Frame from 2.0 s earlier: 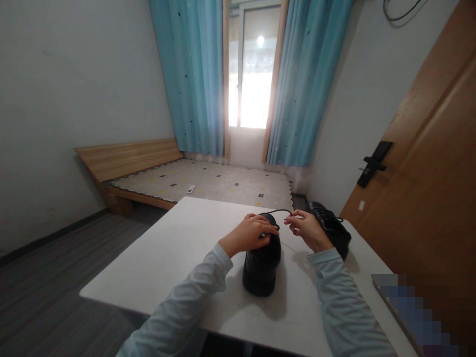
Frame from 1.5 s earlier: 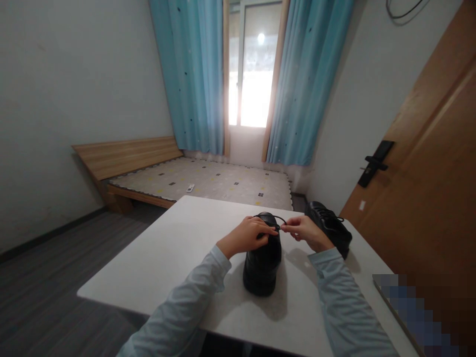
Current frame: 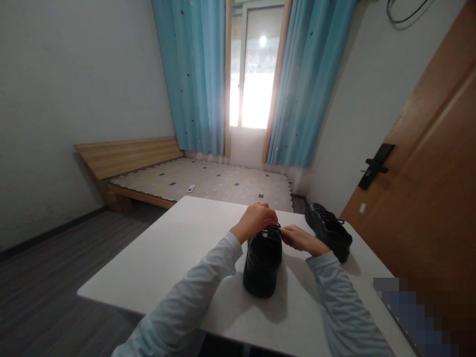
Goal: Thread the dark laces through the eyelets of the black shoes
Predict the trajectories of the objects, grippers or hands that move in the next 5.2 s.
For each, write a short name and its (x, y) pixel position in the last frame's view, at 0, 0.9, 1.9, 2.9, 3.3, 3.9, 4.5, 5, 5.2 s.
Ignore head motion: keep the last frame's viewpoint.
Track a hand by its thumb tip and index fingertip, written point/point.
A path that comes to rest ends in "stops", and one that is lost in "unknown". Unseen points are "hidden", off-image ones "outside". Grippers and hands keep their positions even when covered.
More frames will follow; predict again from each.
dark shoelace: (277, 226) (277, 225) (274, 225) (267, 222) (265, 220) (262, 225) (250, 221) (259, 224) (259, 225)
left hand: (274, 223)/(275, 223) (271, 225)/(269, 226) (268, 220)/(266, 219) (245, 203)/(246, 206) (241, 197)/(243, 201) (231, 195)/(232, 201) (249, 211)/(251, 209) (252, 227)/(253, 227) (252, 227)/(254, 226)
right hand: (276, 229)/(286, 242) (274, 227)/(284, 241) (280, 227)/(280, 226) (284, 222)/(284, 215) (279, 218)/(281, 221) (280, 234)/(285, 235) (264, 228)/(256, 224) (263, 231)/(255, 228) (267, 223)/(262, 223)

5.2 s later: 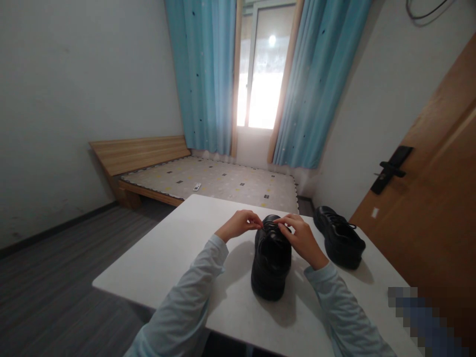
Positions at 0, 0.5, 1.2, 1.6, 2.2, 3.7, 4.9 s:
dark shoelace: (269, 226) (270, 228) (267, 232) (267, 231) (268, 230) (287, 224) (288, 229)
left hand: (262, 227)/(263, 227) (264, 232)/(264, 230) (262, 233)/(263, 232) (264, 234)/(264, 234) (266, 231)/(264, 230) (270, 226)/(270, 223) (280, 238)/(281, 234)
right hand: (278, 224)/(272, 225) (277, 225)/(275, 231) (274, 226)/(272, 231) (273, 232)/(270, 231) (274, 232)/(273, 234) (309, 207)/(310, 210) (293, 237)/(294, 232)

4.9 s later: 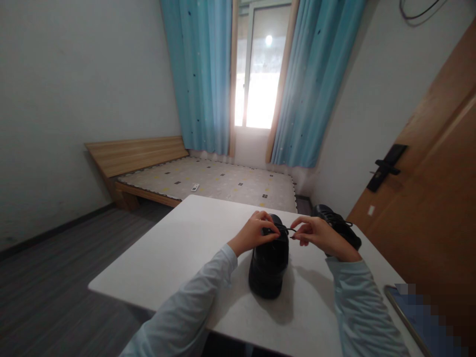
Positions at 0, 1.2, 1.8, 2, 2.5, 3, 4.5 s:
left hand: (279, 238)/(280, 234) (282, 239)/(283, 233) (283, 239)/(282, 235) (281, 237)/(281, 234) (278, 228)/(276, 228) (275, 251)/(276, 236) (273, 226)/(274, 227)
right hand: (291, 237)/(292, 231) (289, 234)/(290, 229) (288, 235)/(288, 229) (286, 235)/(286, 230) (280, 239)/(279, 237) (280, 244)/(279, 241) (286, 221)/(286, 223)

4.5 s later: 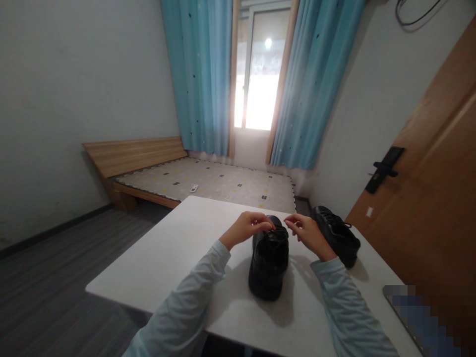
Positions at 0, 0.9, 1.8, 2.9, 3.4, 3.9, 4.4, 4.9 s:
left hand: (272, 227)/(272, 228) (270, 223)/(266, 227) (262, 225)/(259, 228) (267, 227)/(268, 227) (265, 227)/(265, 227) (260, 226)/(260, 227) (265, 228)/(265, 227) (270, 229)/(266, 229)
right hand: (285, 222)/(284, 224) (277, 222)/(281, 228) (282, 229)/(287, 231) (281, 227)/(284, 232) (283, 231)/(286, 235) (291, 236)/(293, 237) (288, 226)/(288, 229) (282, 229)/(288, 236)

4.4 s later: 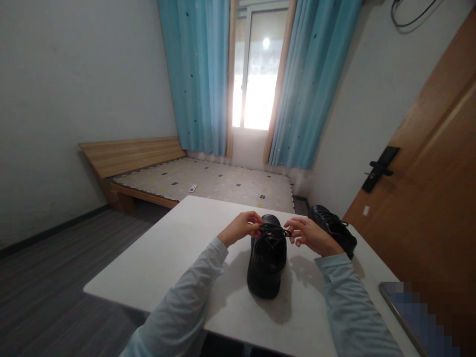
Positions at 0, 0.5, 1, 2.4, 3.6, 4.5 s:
left hand: (263, 228)/(263, 226) (268, 228)/(265, 229) (261, 223)/(257, 226) (255, 233)/(253, 234) (270, 231)/(267, 229) (259, 232)/(256, 233)
right hand: (285, 225)/(286, 228) (280, 228)/(286, 235) (286, 230)/(291, 234) (287, 241)/(291, 243) (275, 228)/(280, 232) (282, 235)/(288, 243)

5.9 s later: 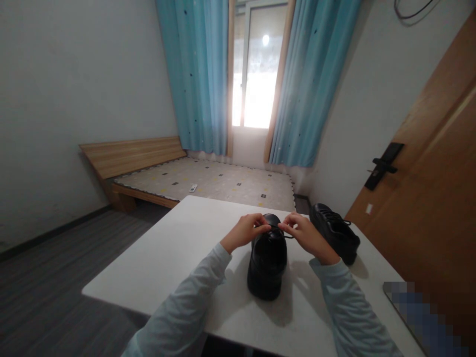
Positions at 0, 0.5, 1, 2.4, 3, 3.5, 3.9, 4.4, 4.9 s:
left hand: (271, 227)/(267, 229) (271, 217)/(265, 225) (265, 215)/(262, 223) (269, 230)/(262, 228) (268, 243)/(267, 236) (271, 236)/(268, 234) (272, 236)/(271, 235) (276, 238)/(277, 236) (273, 229)/(274, 232)
right hand: (278, 222)/(284, 229) (287, 214)/(282, 224) (285, 216)/(290, 229) (283, 227)/(292, 233) (280, 245)/(285, 233) (279, 242)/(274, 238) (275, 240)/(278, 242) (276, 238)/(277, 240) (274, 243)/(270, 227)

